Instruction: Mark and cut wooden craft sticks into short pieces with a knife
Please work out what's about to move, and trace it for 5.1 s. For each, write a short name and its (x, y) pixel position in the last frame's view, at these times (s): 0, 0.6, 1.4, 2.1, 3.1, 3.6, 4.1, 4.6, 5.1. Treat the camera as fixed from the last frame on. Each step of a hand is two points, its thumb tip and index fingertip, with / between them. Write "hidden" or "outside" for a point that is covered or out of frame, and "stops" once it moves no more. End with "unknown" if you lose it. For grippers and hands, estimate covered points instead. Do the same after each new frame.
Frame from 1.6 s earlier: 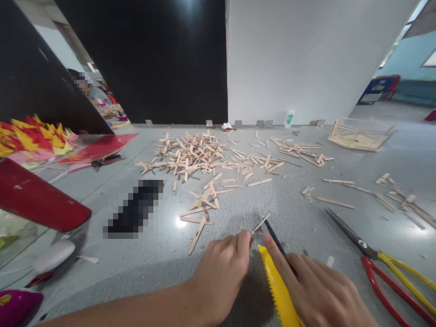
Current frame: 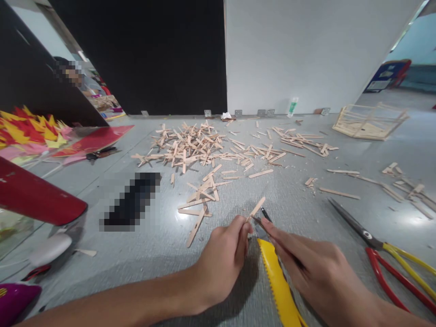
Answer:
wooden craft stick: (257, 208) (268, 215) (269, 222) (266, 221) (265, 213) (271, 214) (276, 221) (283, 234) (285, 229)
slim craft knife: (279, 243) (283, 247) (274, 246) (279, 249) (291, 236) (291, 240) (297, 245) (295, 247) hidden
left hand: (245, 226)/(250, 243) (246, 232)/(251, 217) (247, 241)/(255, 224) (248, 240)/(257, 228) (270, 227)/(269, 246) (265, 232)/(269, 249) (278, 234)/(274, 253) (265, 241)/(272, 260) (281, 237)/(283, 266)
right hand: (281, 246)/(262, 224) (295, 268)/(291, 243) (290, 261)/(282, 238) (275, 252)/(256, 234) (298, 248)/(273, 231) (314, 255)/(280, 232) (295, 256)/(268, 247) (321, 262)/(281, 261) unknown

